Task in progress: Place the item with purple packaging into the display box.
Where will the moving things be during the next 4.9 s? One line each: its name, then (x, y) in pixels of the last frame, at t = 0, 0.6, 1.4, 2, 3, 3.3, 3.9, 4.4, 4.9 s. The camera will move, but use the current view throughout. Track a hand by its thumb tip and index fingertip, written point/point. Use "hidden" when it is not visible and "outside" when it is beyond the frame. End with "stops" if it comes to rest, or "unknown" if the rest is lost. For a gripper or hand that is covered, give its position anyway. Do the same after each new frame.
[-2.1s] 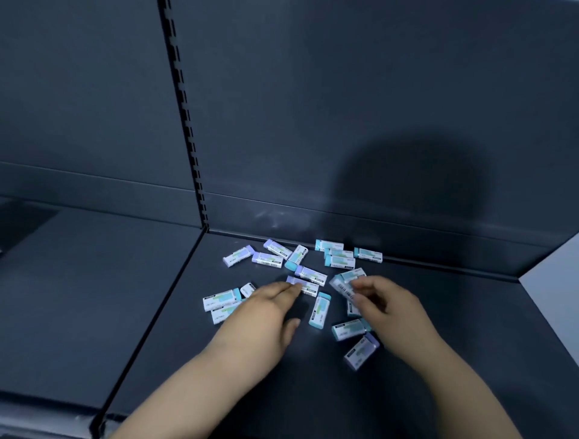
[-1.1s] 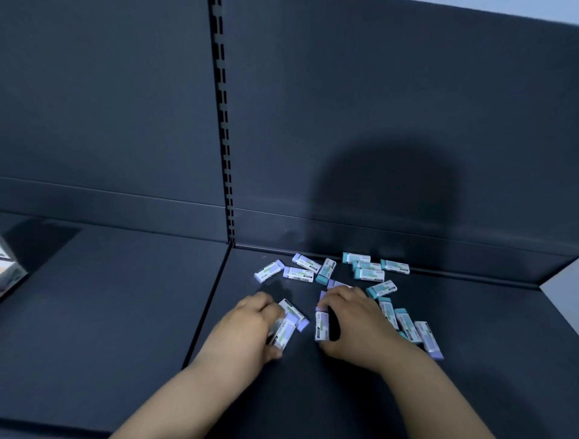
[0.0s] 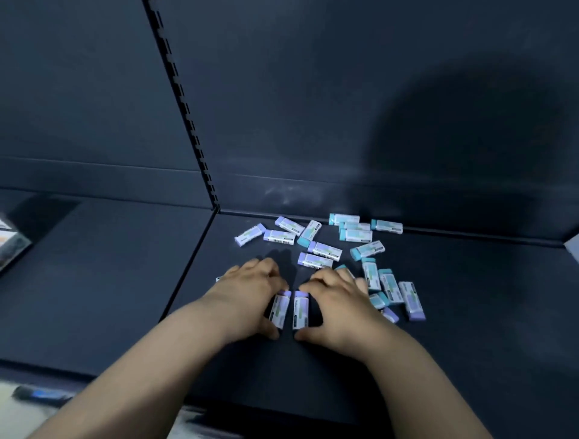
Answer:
purple-sleeved eraser: (300, 310) (231, 320) outside outside outside outside stops
purple-sleeved eraser: (280, 310) (218, 319) (2, 315) outside outside outside outside stops
left hand: (284, 328)/(295, 280) (229, 340)/(229, 281) outside/(2, 293) outside outside outside outside outside (41, 340)/(58, 277)
right hand: (288, 331)/(291, 282) (222, 341)/(228, 280) outside/(8, 278) outside outside outside outside outside/(1, 244) (69, 358)/(120, 297)

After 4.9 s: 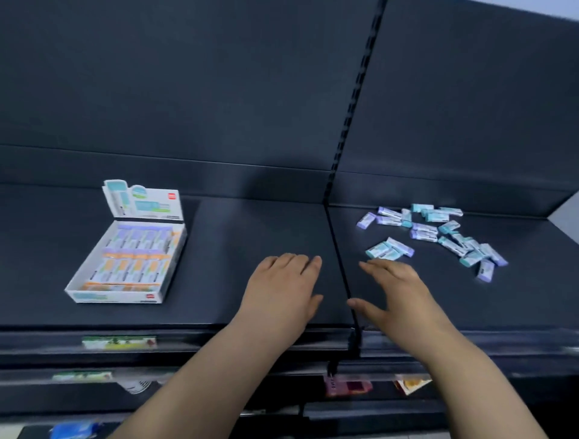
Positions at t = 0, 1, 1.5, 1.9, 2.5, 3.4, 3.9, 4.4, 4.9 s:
purple-sleeved eraser: (400, 246) (400, 246) (425, 250) (407, 264) (400, 279) (411, 271) (306, 270) (251, 274) (157, 262)
purple-sleeved eraser: (366, 221) (366, 221) (366, 221) (366, 221) (385, 230) (417, 272) (324, 268) (263, 272) (187, 260)
left hand: (328, 286)/(323, 241) (384, 243)/(377, 213) (417, 255)/(407, 230) (398, 267)/(402, 245) (399, 286)/(395, 249) (416, 286)/(401, 252) (305, 294)/(304, 258) (254, 298)/(252, 257) (157, 299)/(160, 251)
right hand: (345, 299)/(358, 256) (404, 253)/(397, 239) (427, 249)/(420, 249) (409, 234)/(399, 228) (386, 239)/(378, 221) (416, 284)/(400, 254) (320, 284)/(316, 247) (256, 292)/(253, 251) (179, 282)/(179, 236)

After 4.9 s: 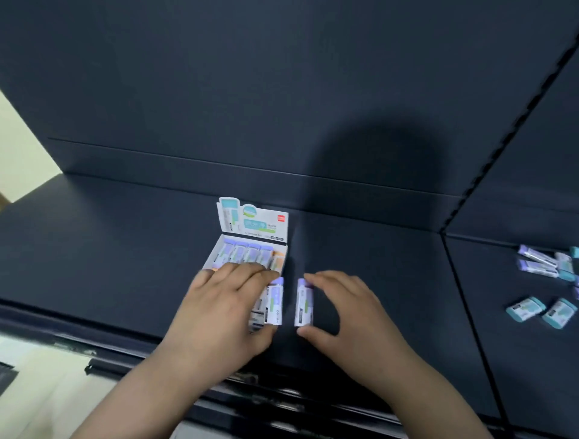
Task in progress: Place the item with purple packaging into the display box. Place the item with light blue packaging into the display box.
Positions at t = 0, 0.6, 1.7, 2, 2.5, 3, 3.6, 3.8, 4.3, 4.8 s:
purple-sleeved eraser: (274, 301) (206, 283) (213, 281) stops
purple-sleeved eraser: (304, 302) (271, 264) (277, 258) stops
purple-sleeved eraser: (537, 268) (537, 268) (537, 268) (537, 268) (537, 268) (537, 268) (537, 268) (537, 268) (537, 268) (555, 263)
left hand: (269, 339)/(273, 284) (216, 296)/(231, 252) (257, 291)/(265, 261) (377, 328)/(385, 271) outside/(576, 331) outside/(575, 284) outside outside outside outside/(571, 281)
right hand: (295, 327)/(297, 271) (264, 273)/(265, 242) (266, 288)/(284, 248) (380, 345)/(398, 282) outside outside outside outside outside (558, 264)/(542, 246)

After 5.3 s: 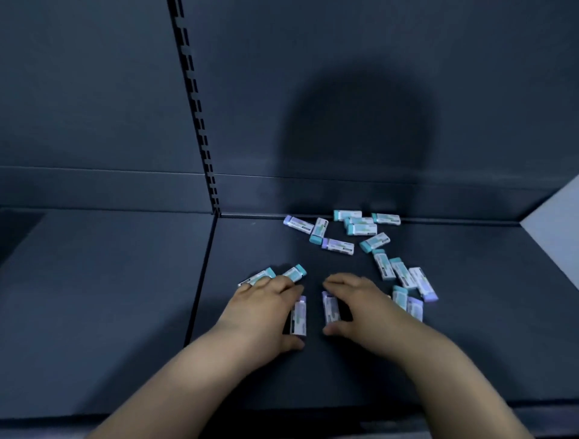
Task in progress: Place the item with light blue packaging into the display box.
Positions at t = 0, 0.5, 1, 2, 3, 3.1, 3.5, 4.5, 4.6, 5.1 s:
purple-sleeved eraser: (299, 316) (275, 312) (141, 344) outside outside outside outside hidden hidden hidden
purple-sleeved eraser: (331, 310) (302, 315) (173, 331) outside outside outside hidden hidden hidden hidden
left hand: (307, 336)/(307, 276) (287, 328)/(294, 274) (154, 384)/(144, 316) outside outside outside outside outside/(317, 353) (323, 406)/(335, 326) (395, 335)/(406, 291)
right hand: (319, 326)/(318, 276) (287, 336)/(289, 281) (148, 376)/(152, 298) outside outside outside outside outside/(356, 386) outside/(374, 359) (452, 341)/(460, 305)

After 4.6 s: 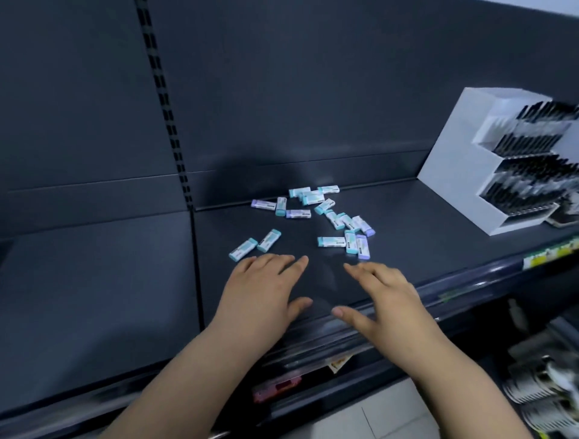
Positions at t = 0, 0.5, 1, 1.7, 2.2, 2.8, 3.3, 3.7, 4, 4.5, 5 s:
purple-sleeved eraser: (363, 247) (363, 247) (359, 249) (373, 230) (366, 239) (364, 243) (270, 287) (270, 279) (233, 277) (26, 326) outside
purple-sleeved eraser: (363, 225) (363, 225) (364, 225) (392, 221) (382, 239) (376, 237) (289, 278) (285, 275) (256, 269) (33, 321) outside
left hand: (317, 289)/(312, 240) (352, 255)/(352, 226) (370, 256)/(360, 219) (389, 238)/(372, 212) (387, 246)/(362, 218) (383, 251)/(359, 222) (288, 298)/(267, 259) (284, 286)/(275, 251) (242, 295)/(231, 258) (23, 365)/(7, 303) outside
right hand: (331, 311)/(341, 258) (388, 249)/(388, 227) (365, 235)/(357, 220) (392, 205)/(377, 207) (388, 247)/(365, 223) (379, 255)/(365, 227) (285, 297)/(276, 256) (280, 296)/(272, 258) (251, 293)/(241, 254) (8, 361)/(18, 294) outside

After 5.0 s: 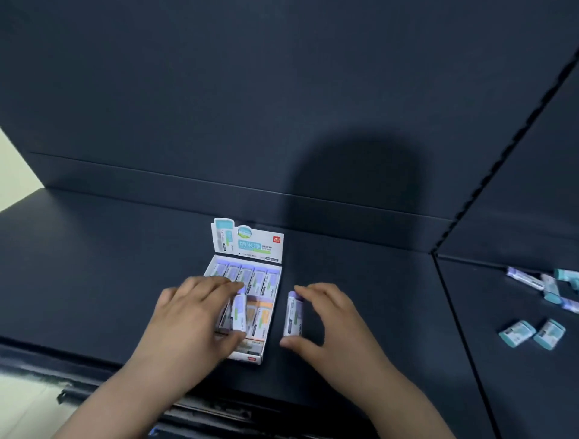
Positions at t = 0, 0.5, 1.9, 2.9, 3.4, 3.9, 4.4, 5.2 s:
purple-sleeved eraser: (293, 315) (258, 316) (263, 315) (263, 315) hidden hidden hidden hidden
purple-sleeved eraser: (570, 305) (570, 305) (570, 305) (570, 305) (570, 305) (570, 305) outside outside
purple-sleeved eraser: (526, 279) (526, 279) (526, 279) (526, 279) (526, 279) (526, 279) (531, 282) (527, 383)
left hand: (236, 354)/(238, 297) (240, 337)/(252, 284) (221, 335)/(231, 293) outside outside outside (539, 283)/(547, 263) (566, 373)/(552, 367)
right hand: (277, 338)/(287, 280) (243, 333)/(251, 281) (212, 316)/(243, 269) outside outside outside outside outside/(576, 370)

